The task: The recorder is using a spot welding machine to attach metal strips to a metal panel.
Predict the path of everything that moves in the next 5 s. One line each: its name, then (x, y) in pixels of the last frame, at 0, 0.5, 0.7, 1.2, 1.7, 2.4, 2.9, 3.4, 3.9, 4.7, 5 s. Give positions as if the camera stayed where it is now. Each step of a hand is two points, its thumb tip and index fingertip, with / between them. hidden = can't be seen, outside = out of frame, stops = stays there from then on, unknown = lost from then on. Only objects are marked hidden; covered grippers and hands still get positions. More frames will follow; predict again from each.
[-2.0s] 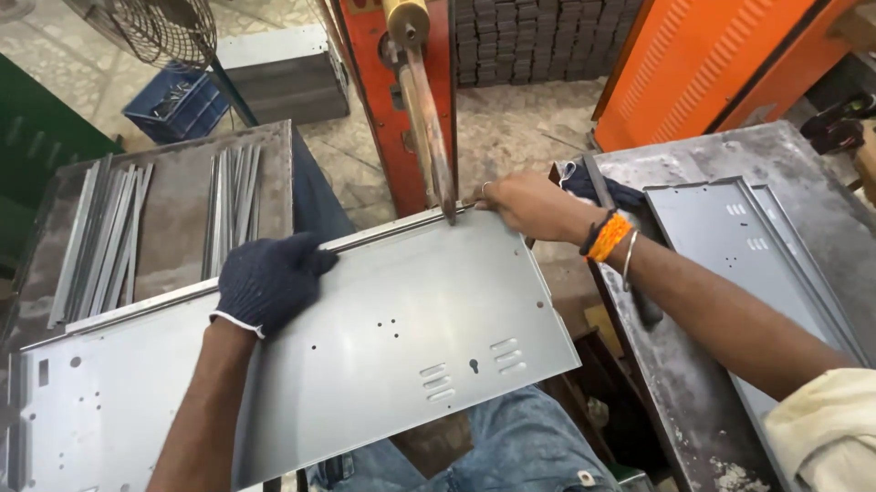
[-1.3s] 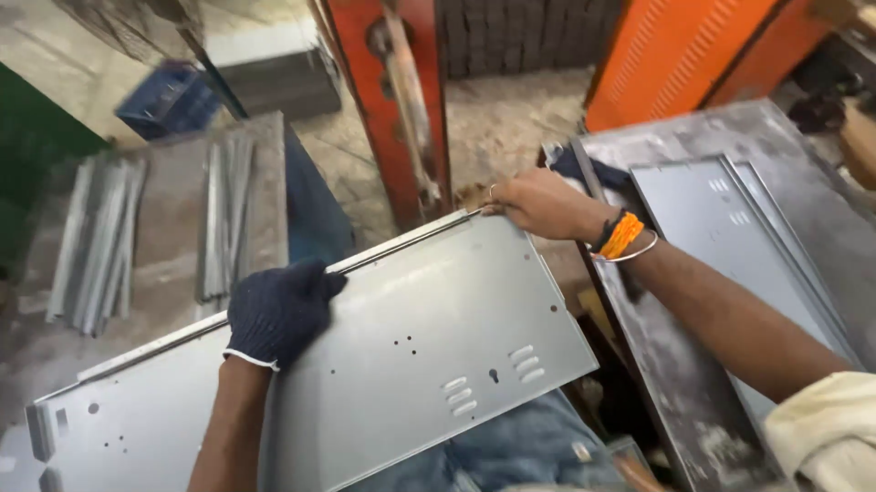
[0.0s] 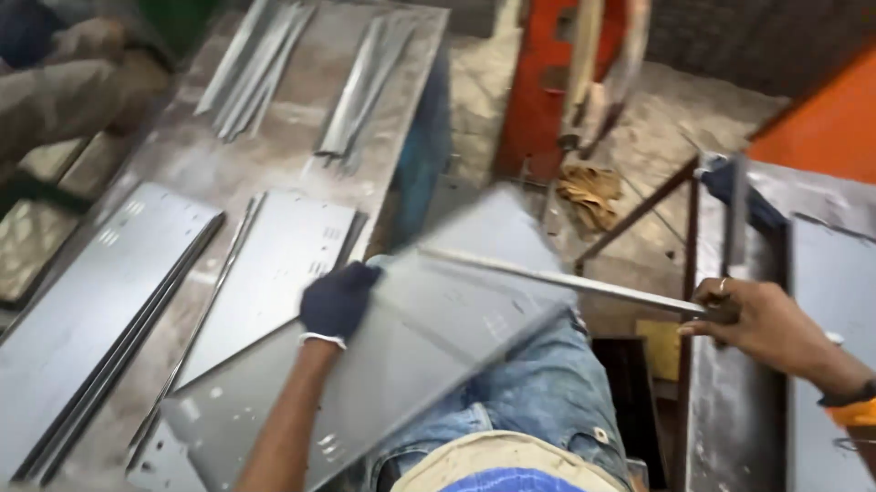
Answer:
grey vented metal panel: (376, 348) (293, 242) stops
grey vented metal panel: (835, 328) (835, 328) (835, 328) (835, 328) outside outside (816, 212) (633, 145) (601, 116) (541, 38) (547, 55)
long metal spacer bar: (568, 283) (473, 266) (490, 277) (818, 375) outside outside outside (863, 181) (659, 94) (672, 92) (666, 90)
left hand: (376, 279)/(367, 278) (229, 278)/(208, 273) (417, 266)/(432, 269) (732, 337)/(729, 327) (744, 345)/(743, 354) (804, 278)/(775, 267) (590, 245)/(625, 232) (564, 227)/(590, 201) (554, 220)/(575, 196) (363, 168)/(354, 169) (372, 178)/(369, 184)
right hand: (682, 331)/(700, 313) (564, 311)/(576, 314) (574, 326)/(587, 322) (787, 389)/(809, 398) outside outside outside (828, 177)/(833, 164) (661, 106)/(682, 84) (681, 101)/(692, 101) (680, 100)/(689, 96)

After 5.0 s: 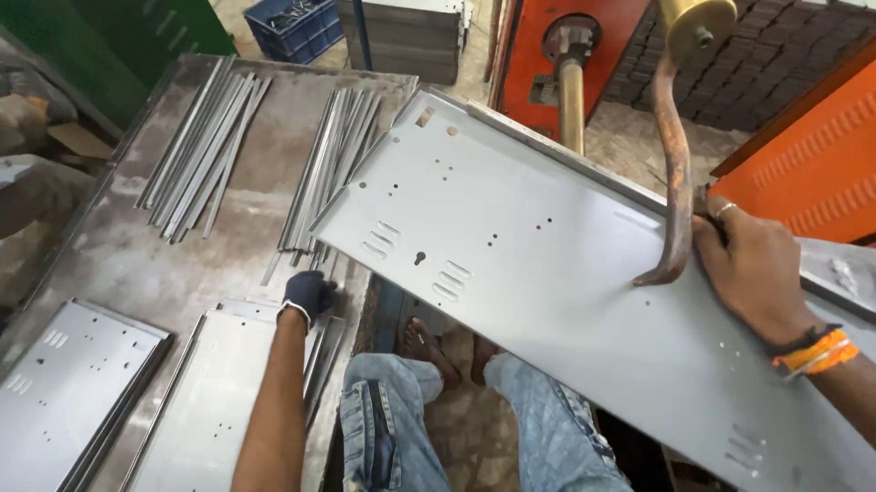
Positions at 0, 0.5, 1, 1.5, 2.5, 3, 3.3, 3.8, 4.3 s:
grey vented metal panel: (616, 287) (618, 295) (619, 290) (614, 289) (623, 328) (635, 348) (637, 344) (630, 326) (622, 323)
long metal spacer bar: (677, 208) (674, 210) (670, 205) (666, 201) (638, 214) (630, 216) (634, 217) (622, 205) (627, 206)
thin metal strip: hidden hidden hidden hidden hidden (600, 239) (647, 241) (630, 220) (635, 223)
right hand: (698, 222)/(704, 214) (696, 223)/(702, 219) (696, 222)/(695, 212) (696, 217)/(695, 202) (671, 213)/(667, 202) (667, 217)/(668, 215) (675, 231)/(664, 220) (662, 224)/(663, 213) (655, 229)/(674, 217)

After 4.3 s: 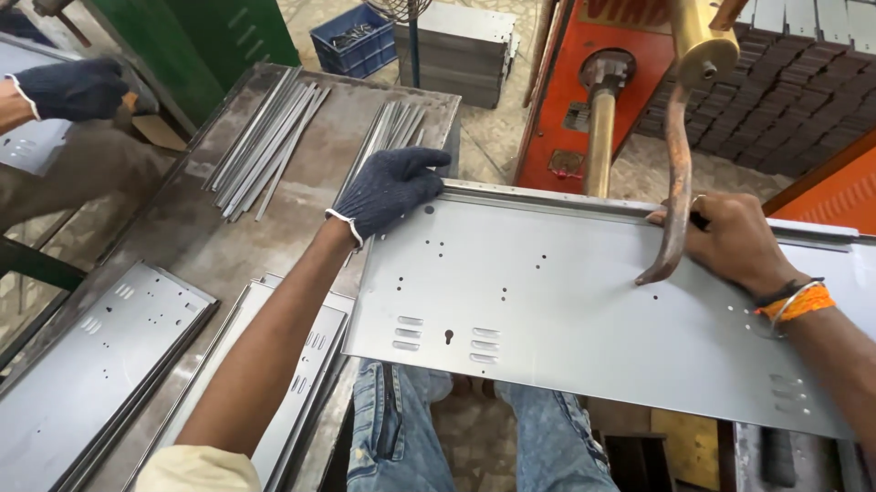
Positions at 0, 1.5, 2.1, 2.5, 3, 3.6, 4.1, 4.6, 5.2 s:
grey vented metal panel: (616, 301) (615, 311) (616, 326) (616, 388) (625, 401) (724, 439) (751, 433) (843, 452) (660, 402)
long metal spacer bar: (637, 209) (643, 208) (638, 220) (643, 274) (648, 277) (763, 318) (788, 319) outside (696, 288)
thin metal strip: (637, 219) (640, 217) (635, 227) (639, 281) (644, 284) (759, 325) (784, 326) outside (692, 296)
left hand: (440, 187)/(447, 159) (443, 193)/(448, 182) (440, 197)/(441, 191) (444, 239)/(437, 233) (451, 244)/(448, 238) (542, 259)/(534, 255) (583, 258)/(563, 247) (638, 242)/(646, 234) (502, 250)/(482, 248)
right hand: (659, 231)/(679, 223) (737, 231)/(738, 211) (818, 260)/(837, 275) (835, 322)/(853, 326) (829, 331)/(858, 342) (807, 336)/(828, 342) (824, 331)/(852, 336) outside (772, 318)/(783, 302)

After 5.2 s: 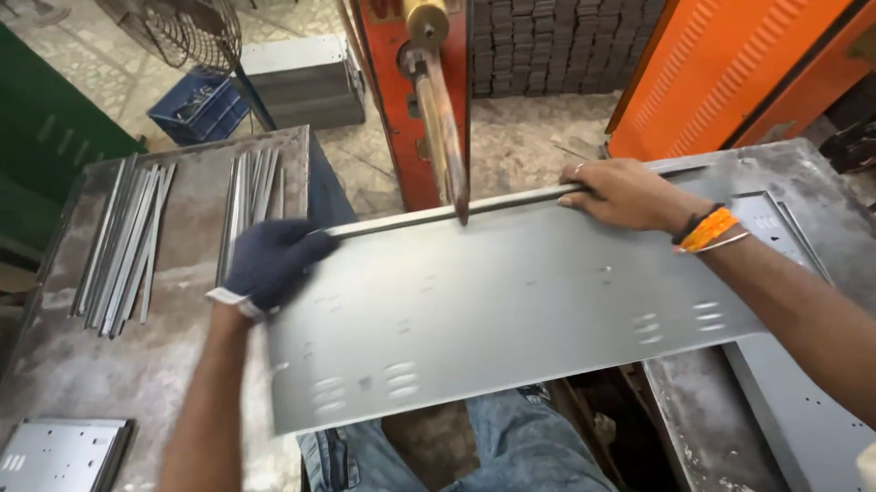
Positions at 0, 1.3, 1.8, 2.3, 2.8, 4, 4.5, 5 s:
grey vented metal panel: (513, 301) (370, 352) (313, 360) (337, 383) (448, 466) (456, 491) outside outside
long metal spacer bar: (500, 201) (357, 238) (336, 249) (353, 270) (471, 359) (473, 383) (546, 350) (446, 356)
thin metal strip: (500, 208) (412, 230) (343, 255) (360, 276) hidden hidden hidden hidden
left hand: (331, 239)/(323, 244) (414, 233)/(396, 237) (353, 260)/(338, 263) (363, 279)/(349, 282) (460, 374)/(438, 385) (435, 428)/(424, 410) (362, 441)/(355, 432) outside
right hand: (566, 198)/(575, 183) (490, 210)/(498, 200) (513, 212)/(509, 210) (515, 221)/(517, 220) (581, 321)/(573, 299) (534, 390)/(524, 366) (643, 346)/(637, 314) (536, 380)/(542, 367)

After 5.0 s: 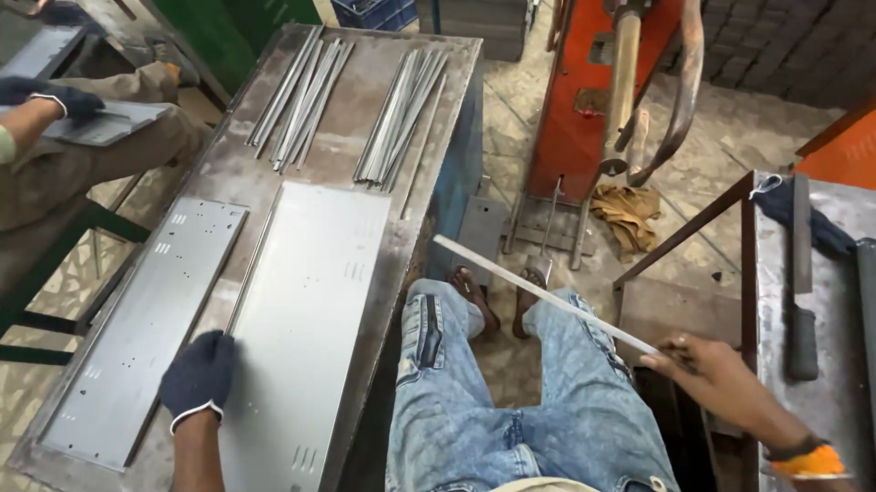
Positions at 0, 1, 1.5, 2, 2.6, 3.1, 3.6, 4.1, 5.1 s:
grey vented metal panel: (301, 328) hidden hidden hidden (331, 264) stops
grey vented metal panel: (868, 342) (868, 342) outside outside outside (680, 169) (682, 149) (664, 119) (677, 132)
long metal spacer bar: (561, 303) outside outside outside outside outside (679, 139) (725, 94) (720, 99)
left hand: (234, 337)/(223, 336) (777, 388)/(781, 387) (796, 387)/(798, 395) outside (661, 311)/(701, 291) (625, 233)/(652, 208) (612, 240)/(636, 211) (503, 200)/(492, 184) (406, 292)/(402, 285)
right hand: (652, 363)/(659, 355) outside outside outside outside outside (691, 142)/(707, 123) (733, 94)/(735, 89) (711, 98)/(709, 93)

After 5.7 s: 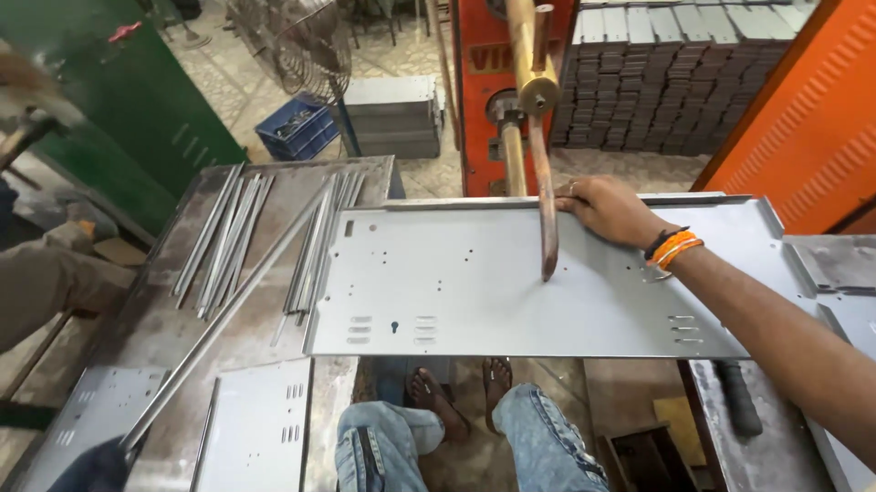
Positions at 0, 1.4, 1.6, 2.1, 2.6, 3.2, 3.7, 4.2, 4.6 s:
grey vented metal panel: (547, 280) (533, 262) (530, 258) (526, 263) (550, 274) (539, 287) (536, 288) (523, 285) (526, 281)
long metal spacer bar: (554, 201) (532, 187) (535, 186) (534, 185) (535, 191) (531, 203) (529, 204) (522, 202) (521, 202)
thin metal strip: (230, 307) (270, 302) (273, 324) (273, 324) (273, 324) (273, 324) hidden hidden hidden
thin metal strip: hidden hidden hidden (302, 301) (233, 382) (436, 254) (516, 218) (520, 211) (519, 209)
left hand: (111, 480)/(119, 456) (271, 369)/(275, 374) (257, 391)/(258, 385) (292, 372)/(274, 381) (235, 473)/(240, 469) (296, 299)/(300, 300) (378, 226)/(371, 220) (351, 225)/(351, 218) (351, 218)/(354, 197)
right hand: (560, 204)/(556, 200) (548, 196)/(554, 189) (546, 196)/(555, 188) (560, 195)/(558, 189) (547, 197)/(550, 193) (538, 201)/(542, 195) (549, 207)/(544, 200) stops

